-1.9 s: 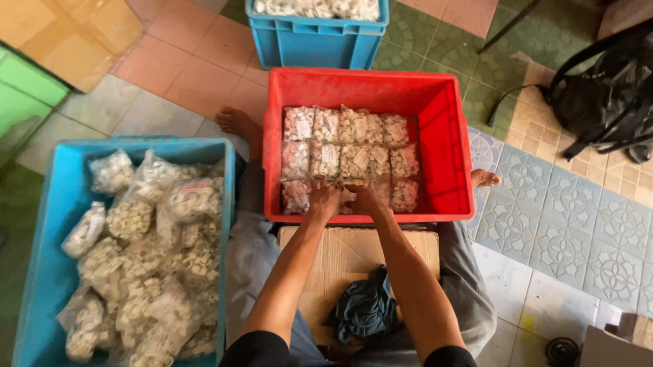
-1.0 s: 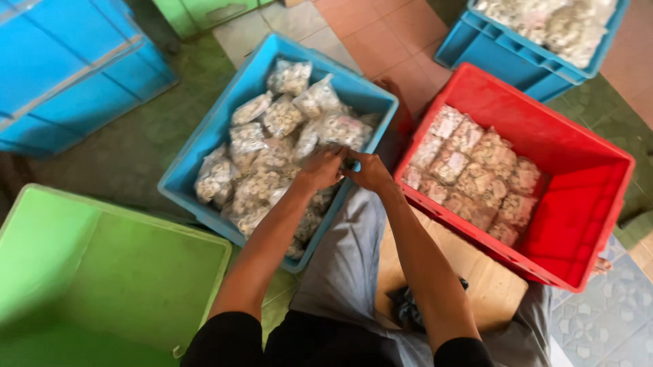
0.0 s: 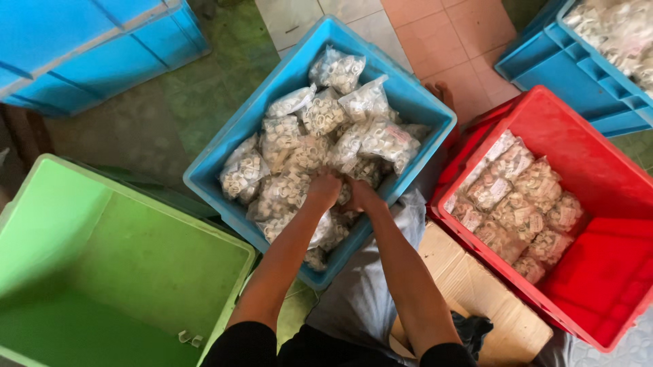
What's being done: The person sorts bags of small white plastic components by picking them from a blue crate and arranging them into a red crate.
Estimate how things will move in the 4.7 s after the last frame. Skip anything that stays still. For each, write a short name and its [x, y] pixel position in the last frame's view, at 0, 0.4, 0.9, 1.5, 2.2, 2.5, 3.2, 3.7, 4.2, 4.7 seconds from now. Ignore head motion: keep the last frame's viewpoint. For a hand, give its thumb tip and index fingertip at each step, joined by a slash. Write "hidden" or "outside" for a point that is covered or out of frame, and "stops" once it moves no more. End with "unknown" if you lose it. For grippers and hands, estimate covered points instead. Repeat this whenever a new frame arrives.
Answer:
clear bag of white plastic parts: [344, 192] [350, 202] [391, 228] [447, 280] [459, 278] [449, 293] [443, 288] [449, 294] [449, 291] [454, 294]
dark cloth rag: [469, 330] [469, 330] [469, 330] [469, 330] [479, 331] [474, 331] [463, 306] [455, 318] [462, 317] [461, 328]
left hand: [336, 186]/[336, 187] [335, 189]/[337, 190] [394, 198]/[387, 201] [445, 280]/[442, 250] [450, 295]/[468, 259] [440, 288]/[462, 287] [431, 297]/[438, 283] [433, 286]/[466, 284] [419, 298]/[465, 277] [436, 290]/[471, 281]
right hand: [328, 210]/[341, 172] [338, 211]/[347, 177] [386, 245]/[390, 203] [486, 288]/[488, 273] [475, 332]/[512, 322] [477, 336]/[489, 322] [463, 291]/[472, 298] [464, 308]/[466, 300] [472, 312]/[482, 316] [456, 319]/[471, 316]

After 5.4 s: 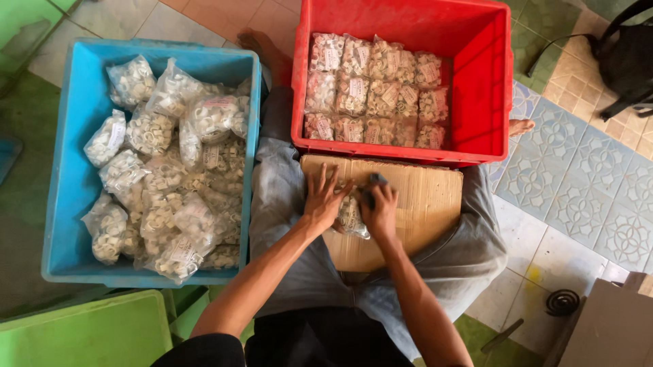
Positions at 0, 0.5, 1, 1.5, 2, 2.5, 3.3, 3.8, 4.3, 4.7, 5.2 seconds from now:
clear bag of white plastic parts: [350, 214] [349, 212] [350, 212] [352, 212] [353, 212] [353, 211] [356, 206] [362, 208] [367, 202] stops
dark cloth rag: [371, 193] [370, 189] [367, 194] [370, 189] [371, 191] [373, 192] [370, 228] [385, 220] [367, 230] [383, 196] [387, 184]
left hand: [337, 208]/[355, 183] [341, 214]/[352, 183] [340, 209]/[353, 183] [352, 221]/[355, 181] [338, 205]/[358, 186] [340, 200]/[359, 184] [343, 203]/[352, 187] [353, 203]/[361, 191] stops
right hand: [356, 194]/[364, 193] [356, 183]/[366, 181] [351, 194]/[353, 179] [360, 181]/[365, 169] [360, 182]/[366, 171] [362, 186]/[370, 173] [352, 233]/[357, 213] [380, 213]/[388, 203] [350, 234]/[356, 211] [382, 185]/[385, 172] [384, 175]/[387, 166]

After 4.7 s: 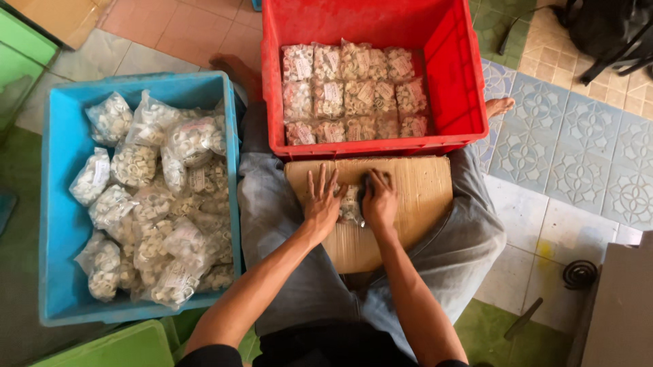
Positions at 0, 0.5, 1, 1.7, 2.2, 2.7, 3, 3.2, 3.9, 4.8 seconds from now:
clear bag of white plastic parts: [350, 205] [350, 203] [351, 199] [347, 199] [352, 195] [352, 196] [345, 207] [351, 197] [351, 191] [354, 185]
dark cloth rag: [369, 194] [372, 181] [368, 187] [382, 190] [358, 213] [358, 227] [363, 206] [359, 247] [373, 232] [363, 227]
left hand: [339, 210]/[346, 186] [336, 206]/[346, 187] [340, 204]/[344, 184] [345, 209]/[328, 198] [339, 197]/[351, 182] [337, 199]/[350, 183] [335, 198]/[350, 183] [334, 198]/[351, 182] [359, 206]/[324, 191] [337, 193]/[344, 178]
right hand: [367, 182]/[368, 169] [367, 172]/[369, 163] [370, 177]/[370, 169] [376, 188]/[379, 176] [356, 220]/[347, 203] [347, 230]/[347, 212] [361, 198]/[359, 181] [346, 240]/[338, 220] [388, 211]/[388, 195] [357, 201]/[351, 183]

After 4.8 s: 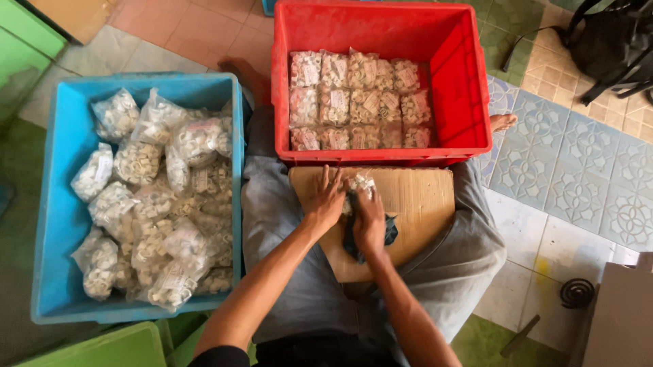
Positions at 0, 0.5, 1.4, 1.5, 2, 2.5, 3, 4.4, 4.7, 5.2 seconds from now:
clear bag of white plastic parts: [357, 191] [356, 189] [354, 204] [352, 201] [353, 204] [354, 207] [355, 206] [360, 198] stops
dark cloth rag: [365, 232] [372, 218] [368, 207] [365, 208] [367, 208] [368, 210] [371, 236] [366, 226] [358, 236] [362, 214]
left hand: [340, 198]/[347, 183] [348, 208]/[342, 199] [344, 202]/[359, 186] [344, 203]/[358, 186] [341, 210]/[359, 186] [345, 202]/[360, 187] [364, 214]/[341, 185] [348, 199]/[353, 188] stops
right hand: [360, 206]/[355, 188] [364, 212]/[387, 191] [370, 182]/[376, 172] [365, 184]/[370, 175] [369, 178]/[375, 169] [369, 176]/[375, 165] [383, 207]/[388, 198] [372, 185]/[377, 173] [367, 210]/[372, 195] [371, 179]/[375, 168]

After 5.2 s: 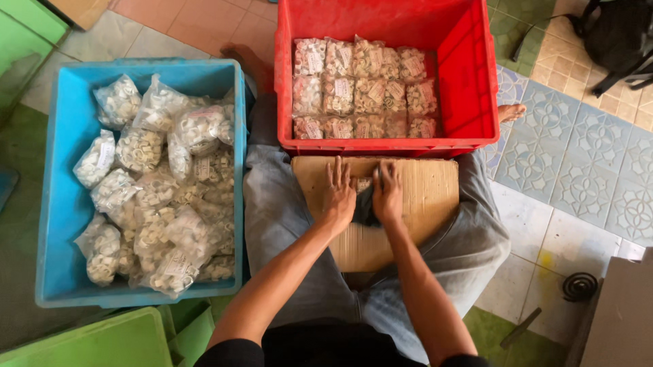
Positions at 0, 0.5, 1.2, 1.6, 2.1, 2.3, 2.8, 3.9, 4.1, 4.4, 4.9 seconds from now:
clear bag of white plastic parts: [361, 190] [362, 204] [359, 198] [362, 201] [361, 200] [359, 191] [361, 195] [367, 194] [359, 196] [364, 195] [351, 194]
dark cloth rag: [366, 208] [375, 222] [370, 220] [354, 240] [353, 248] [363, 225] [359, 235] [356, 233] [368, 213] [361, 211] [381, 206]
left hand: [351, 191]/[354, 179] [357, 215]/[356, 175] [349, 194]/[357, 179] [350, 192]/[357, 179] [348, 189]/[356, 177] [347, 190]/[355, 178] [349, 191]/[348, 178] [352, 194]/[365, 183] [353, 197]/[362, 189] [355, 199]/[362, 190] [336, 197]/[351, 168]
right hand: [376, 172]/[381, 161] [388, 190]/[391, 177] [377, 177]/[382, 163] [369, 212]/[375, 196] [367, 224]/[373, 208] [372, 183]/[377, 169] [367, 217]/[379, 193] [355, 225]/[367, 205] [376, 187]/[389, 173] [368, 203]/[375, 192] [391, 185]/[407, 173]

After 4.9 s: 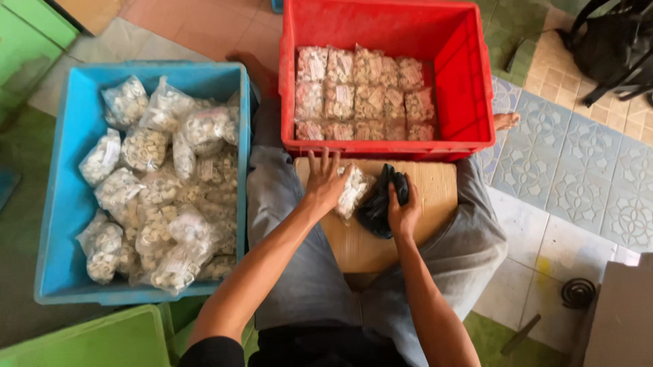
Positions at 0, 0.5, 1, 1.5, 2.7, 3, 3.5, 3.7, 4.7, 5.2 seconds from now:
clear bag of white plastic parts: [352, 192] [357, 182] [356, 181] [352, 187] [361, 202] [358, 199] [358, 200] [362, 192] [358, 202] [355, 203]
dark cloth rag: [381, 204] [349, 212] [349, 213] [370, 221] [379, 192] [373, 200] [376, 203] [362, 204] [377, 202] [374, 198]
left hand: [337, 195]/[351, 167] [342, 187]/[356, 170] [343, 187]/[355, 170] [335, 210]/[359, 173] [351, 220]/[362, 178] [344, 207]/[362, 177] [343, 198]/[363, 178] stops
right hand: [391, 183]/[406, 172] [347, 206]/[356, 190] [332, 226]/[359, 198] [358, 212]/[369, 190] [380, 173]/[384, 162] [372, 201]/[372, 180] [369, 199]/[374, 181] [354, 209]/[354, 195] [385, 191]/[387, 174] [372, 197]/[374, 181]

